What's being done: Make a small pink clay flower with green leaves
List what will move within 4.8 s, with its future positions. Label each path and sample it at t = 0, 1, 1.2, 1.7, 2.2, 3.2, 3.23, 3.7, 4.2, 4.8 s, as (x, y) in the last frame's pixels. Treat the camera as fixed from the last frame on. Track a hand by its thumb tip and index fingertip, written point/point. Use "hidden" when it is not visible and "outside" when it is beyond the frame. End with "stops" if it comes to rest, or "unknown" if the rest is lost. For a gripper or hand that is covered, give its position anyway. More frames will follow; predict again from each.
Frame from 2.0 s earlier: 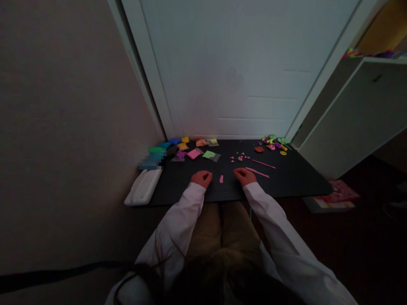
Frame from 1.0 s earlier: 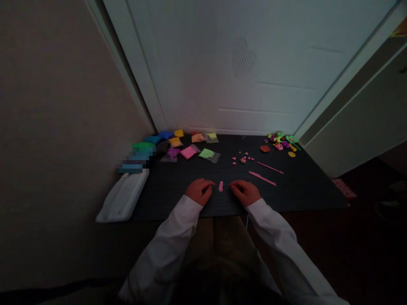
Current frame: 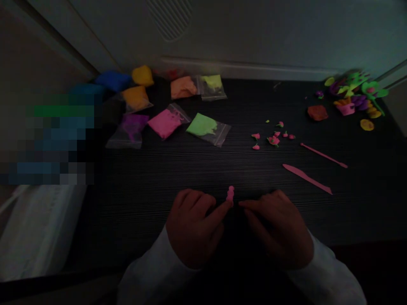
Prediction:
left hand: (219, 216)/(232, 202) (228, 214)/(234, 188) (220, 214)/(229, 194) (221, 218)/(234, 202) (221, 214)/(232, 194) (217, 213)/(227, 200) (217, 213)/(226, 200) (218, 211)/(232, 194) (218, 215)/(230, 201) (218, 215)/(231, 202)
right hand: (250, 217)/(239, 207) (251, 215)/(240, 206) (251, 215)/(240, 207) (247, 217)/(234, 205) (246, 207)/(235, 187) (250, 211)/(238, 194) (249, 211)/(238, 194) (249, 218)/(234, 206) (245, 215)/(233, 201) (247, 217)/(234, 206)

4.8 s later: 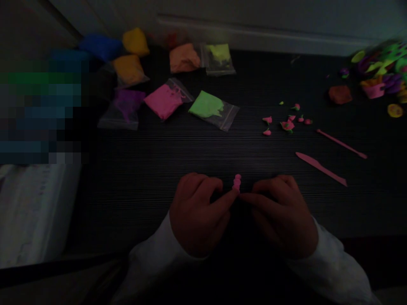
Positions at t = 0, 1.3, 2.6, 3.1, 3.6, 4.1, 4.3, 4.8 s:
right hand: (254, 207)/(241, 196) (254, 207)/(240, 195) (253, 207)/(240, 194) (254, 204)/(241, 191) (254, 203)/(241, 183) (252, 199)/(242, 174) (255, 201)/(242, 182) (253, 205)/(241, 197)

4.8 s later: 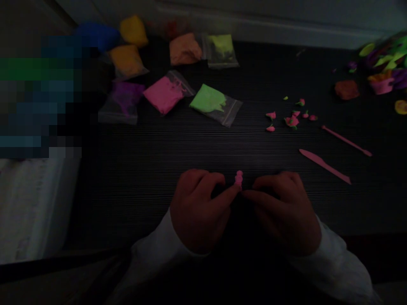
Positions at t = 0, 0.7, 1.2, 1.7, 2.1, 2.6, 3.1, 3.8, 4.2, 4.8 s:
left hand: (226, 198)/(239, 186) (226, 198)/(239, 185) (226, 199)/(238, 186) (226, 198)/(238, 184) (226, 199)/(239, 184) (227, 198)/(241, 183) (226, 196)/(242, 178) stops
right hand: (255, 202)/(243, 194) (257, 202)/(244, 194) (255, 202)/(242, 189) (255, 202)/(243, 190) (256, 202)/(242, 190) (252, 191)/(243, 168) stops

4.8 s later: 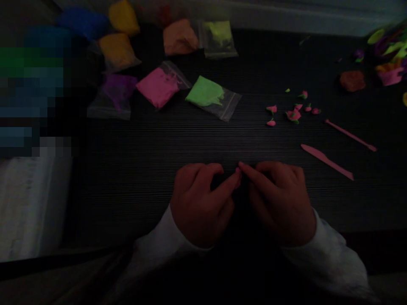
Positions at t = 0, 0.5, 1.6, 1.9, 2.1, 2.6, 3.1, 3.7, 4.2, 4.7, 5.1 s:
left hand: (228, 192)/(238, 173) (228, 192)/(239, 173) (228, 192)/(238, 175) (227, 192)/(239, 177) (228, 193)/(238, 178) (227, 193)/(237, 178) (226, 194)/(239, 179) (226, 195)/(238, 180) stops
right hand: (252, 188)/(241, 164) (254, 190)/(243, 168) (253, 190)/(241, 168) (253, 190)/(241, 169) (252, 191)/(240, 169) (251, 193)/(239, 172) (252, 191)/(241, 171) (253, 191)/(242, 171) (252, 193)/(241, 175) stops

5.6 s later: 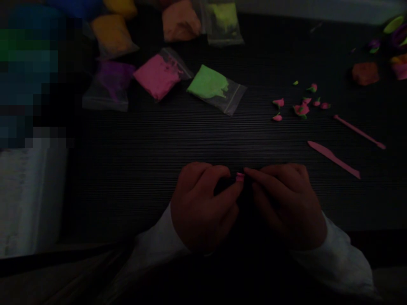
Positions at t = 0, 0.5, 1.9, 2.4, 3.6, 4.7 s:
small pink clay petal piece: (240, 178) (240, 179) (239, 182) (240, 182) (247, 171) (253, 211)
left hand: (232, 197)/(243, 183) (232, 200)/(244, 186) (224, 192)/(233, 180) (224, 192)/(234, 176) (225, 193)/(234, 175) (252, 233)/(247, 209)
right hand: (257, 190)/(246, 172) (255, 191)/(244, 174) (255, 194)/(244, 180) (254, 195)/(244, 183) (255, 183)/(257, 168) (261, 214)/(262, 216)

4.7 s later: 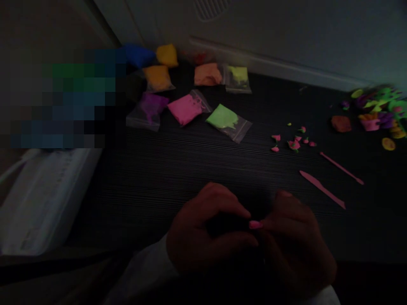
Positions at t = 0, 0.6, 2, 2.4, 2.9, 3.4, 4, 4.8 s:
small pink clay petal piece: (256, 225) (258, 234) (257, 230) (256, 232) (256, 232) (244, 216) (237, 194) (232, 185)
left hand: (254, 243)/(251, 220) (255, 234)/(260, 228) (252, 237)/(260, 225) (251, 236)/(261, 231) (252, 240)/(260, 238) (246, 222)/(243, 212) (237, 201)/(236, 193) (232, 191)/(232, 185)
right hand: (262, 229)/(263, 227) (268, 231)/(265, 230) (262, 237)/(256, 229) (261, 237)/(262, 230) (255, 238)/(259, 223) (259, 228)/(260, 209) (259, 215)/(255, 197) (251, 214)/(245, 199)

